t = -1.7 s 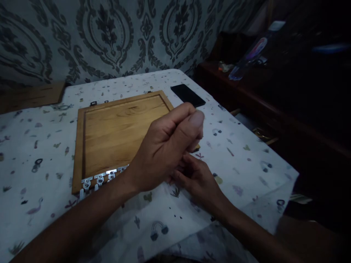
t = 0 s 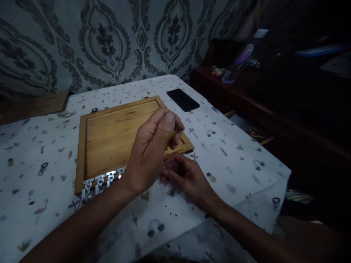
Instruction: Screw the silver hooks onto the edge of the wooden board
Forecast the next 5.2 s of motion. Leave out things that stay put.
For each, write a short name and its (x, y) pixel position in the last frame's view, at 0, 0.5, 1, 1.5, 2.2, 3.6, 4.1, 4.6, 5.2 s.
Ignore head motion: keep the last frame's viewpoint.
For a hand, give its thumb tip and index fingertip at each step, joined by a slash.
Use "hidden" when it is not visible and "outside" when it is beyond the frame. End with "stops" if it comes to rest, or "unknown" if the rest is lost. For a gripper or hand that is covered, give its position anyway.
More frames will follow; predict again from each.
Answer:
yellow and black screwdriver: (171, 140) (174, 136) (156, 131) (160, 132) (174, 129) hidden hidden (161, 136) (162, 137)
left hand: (173, 111)/(180, 133) (176, 110)/(178, 137) (163, 95)/(163, 124) (166, 101)/(167, 125) (177, 93)/(180, 130) (170, 108)/(163, 137) (178, 107)/(171, 136) (165, 99)/(163, 124) (167, 101)/(165, 126)

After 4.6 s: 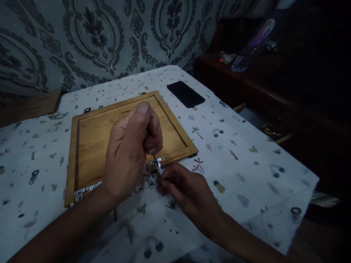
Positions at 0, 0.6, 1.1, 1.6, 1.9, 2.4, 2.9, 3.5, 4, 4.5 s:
yellow and black screwdriver: (151, 150) (152, 152) (142, 139) (128, 122) hidden hidden hidden (142, 149) (145, 153) (154, 153)
left hand: (155, 99)/(153, 134) (157, 102)/(156, 136) (170, 111)/(168, 150) (140, 81)/(140, 139) (159, 107)/(153, 150) (170, 107)/(156, 148) (181, 112)/(171, 144) (151, 105)/(147, 151) (152, 111)/(150, 153) (174, 126)/(168, 161)

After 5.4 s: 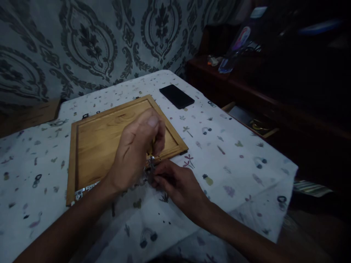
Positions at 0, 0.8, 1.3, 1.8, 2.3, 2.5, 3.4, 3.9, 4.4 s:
yellow and black screwdriver: (151, 148) (133, 140) (136, 144) (145, 145) (147, 143) (145, 148) (144, 158) (140, 151) (137, 143)
left hand: (157, 119)/(160, 142) (128, 107)/(135, 137) (137, 113)/(143, 141) (152, 114)/(149, 139) (152, 115)/(155, 137) (145, 114)/(151, 142) (146, 122)/(149, 151) (157, 124)/(158, 155) (140, 112)/(143, 140)

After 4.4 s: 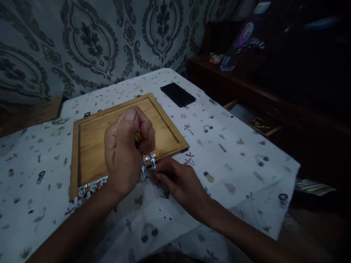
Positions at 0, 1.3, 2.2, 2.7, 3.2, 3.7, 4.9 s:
yellow and black screwdriver: (139, 138) (151, 156) (147, 153) (145, 151) (142, 158) (144, 162) hidden
left hand: (142, 108)/(145, 135) (162, 114)/(160, 142) (163, 100)/(168, 131) (149, 119)/(162, 123) (143, 122)/(156, 125) (145, 126)/(159, 127) (160, 118)/(152, 139)

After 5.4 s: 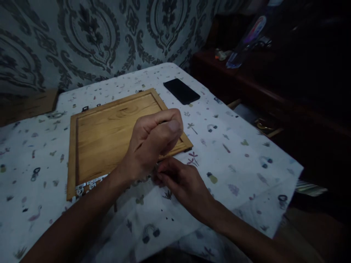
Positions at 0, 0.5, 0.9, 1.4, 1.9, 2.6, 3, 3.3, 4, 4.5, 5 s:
yellow and black screwdriver: hidden hidden hidden hidden (137, 135) (141, 135) (149, 134) (156, 126) (155, 152) (145, 153) (139, 137)
left hand: (182, 120)/(167, 145) (154, 114)/(145, 143) (151, 122)/(147, 146) (146, 122)/(144, 146) (154, 126)/(153, 151) (154, 125)/(154, 150) (165, 128)/(161, 151) (173, 122)/(162, 146) (174, 121)/(160, 143) (145, 110)/(140, 138) (154, 122)/(151, 146)

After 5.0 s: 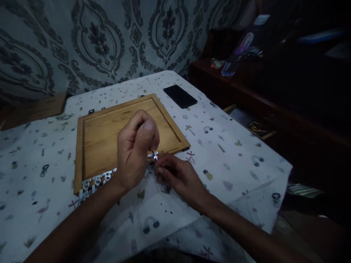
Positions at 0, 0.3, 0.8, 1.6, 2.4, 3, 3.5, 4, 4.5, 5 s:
yellow and black screwdriver: (144, 131) (150, 126) (169, 126) hidden (138, 134) (141, 133) (155, 145) (161, 134) (170, 138) (135, 121)
left hand: (156, 120)/(153, 140) (165, 122)/(158, 142) (181, 126)/(167, 143) (141, 122)/(138, 142) (153, 128)/(153, 141) (158, 127)/(152, 136) (168, 142)/(166, 147) (177, 128)/(166, 144) (186, 135)/(171, 153) (156, 115)/(143, 138)
right hand: (158, 169)/(157, 169) (158, 169)/(157, 170) (158, 169)/(157, 169) (157, 166)/(162, 163) stops

